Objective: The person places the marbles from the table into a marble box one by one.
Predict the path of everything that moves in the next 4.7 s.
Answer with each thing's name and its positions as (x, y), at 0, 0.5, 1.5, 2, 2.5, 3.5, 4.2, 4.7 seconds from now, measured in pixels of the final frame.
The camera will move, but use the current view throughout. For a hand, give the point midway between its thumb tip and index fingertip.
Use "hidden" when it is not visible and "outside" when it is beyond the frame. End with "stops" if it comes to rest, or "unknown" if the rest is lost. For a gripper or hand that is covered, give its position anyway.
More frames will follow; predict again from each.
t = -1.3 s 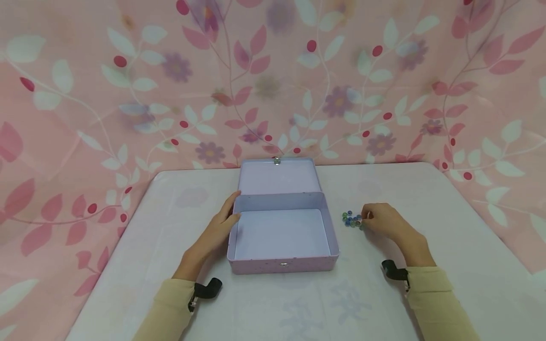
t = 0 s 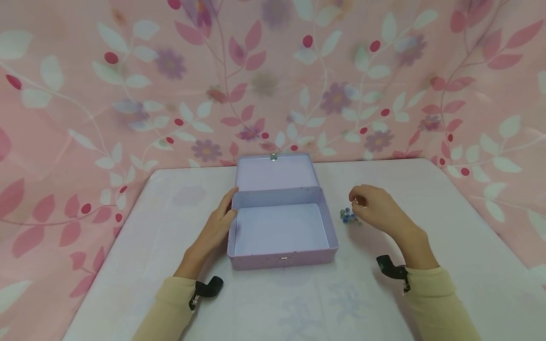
amber glass marble: (354, 202) (337, 207) (295, 226) (292, 231) (284, 227) (269, 219) stops
right hand: (353, 204) (334, 209) (292, 231) (293, 236) (299, 239) (297, 223) (327, 199) (349, 201)

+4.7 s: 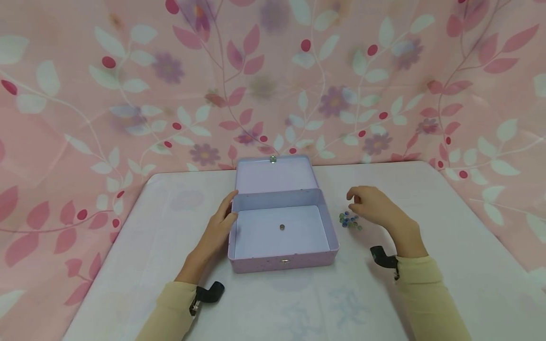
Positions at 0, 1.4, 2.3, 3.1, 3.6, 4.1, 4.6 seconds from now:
blue glass marble: hidden hidden (345, 204) (320, 213) (306, 224) (303, 232) (303, 236)
right hand: (349, 204) (354, 214) (344, 206) (317, 215) (304, 227) (302, 234) (305, 238)

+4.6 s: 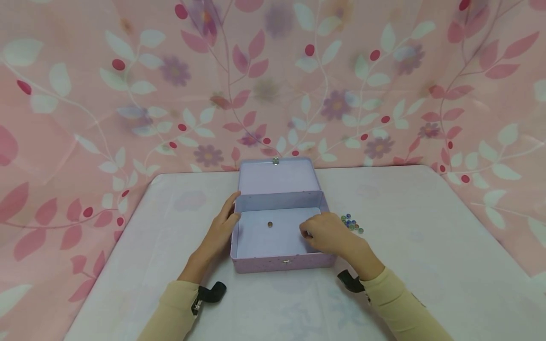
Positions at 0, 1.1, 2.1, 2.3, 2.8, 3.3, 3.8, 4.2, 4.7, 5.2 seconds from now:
blue glass marble: (305, 234) (265, 228) stops
blue glass marble: hidden hidden hidden hidden hidden hidden (352, 210) (349, 205) (340, 205) (323, 214)
right hand: (307, 239) (317, 217) (353, 217) (354, 219) (353, 220) (354, 220) (351, 215) (346, 209) (335, 209) (315, 218)

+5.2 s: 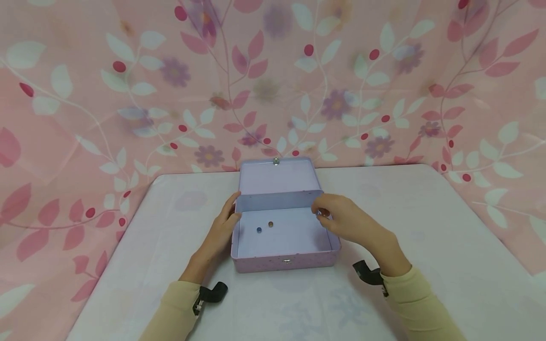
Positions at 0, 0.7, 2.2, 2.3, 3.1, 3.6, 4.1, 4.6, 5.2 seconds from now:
blue glass marble: (318, 212) (302, 230) (262, 216) stops
amber glass marble: hidden (377, 231) hidden hidden hidden (373, 217) (365, 216) (351, 205) (335, 200)
right hand: (315, 218) (302, 235) (323, 213) (334, 210) (377, 231) (378, 230) (366, 224) (351, 209) (334, 204)

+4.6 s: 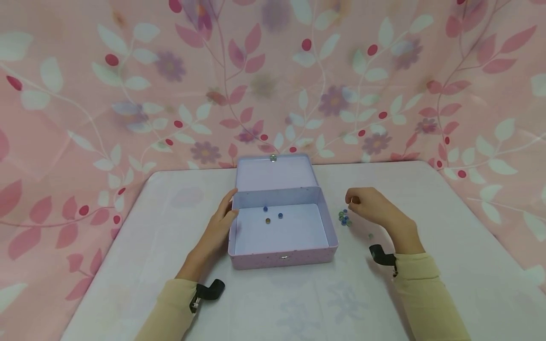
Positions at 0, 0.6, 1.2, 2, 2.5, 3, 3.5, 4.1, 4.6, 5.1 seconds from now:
amber glass marble: (350, 202) (334, 198) (312, 208) (299, 226) (248, 211) stops
right hand: (348, 205) (331, 200) (310, 213) (296, 230) (297, 233) (301, 227) (323, 207) (352, 219) (369, 234) (366, 232)

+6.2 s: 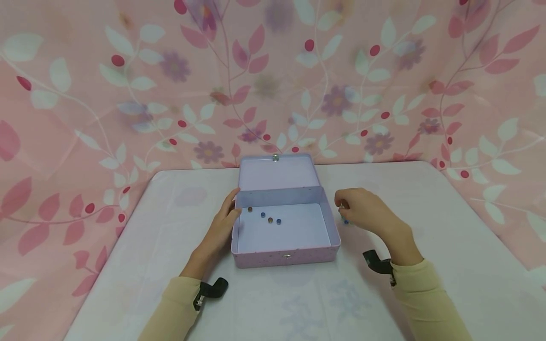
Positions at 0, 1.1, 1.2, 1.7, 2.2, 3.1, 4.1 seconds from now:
pale green glass marble: (340, 207) (306, 226) (305, 226) (295, 238) stops
right hand: (339, 210) (303, 232) (303, 232) (304, 233) (306, 226) (329, 204) (351, 221)

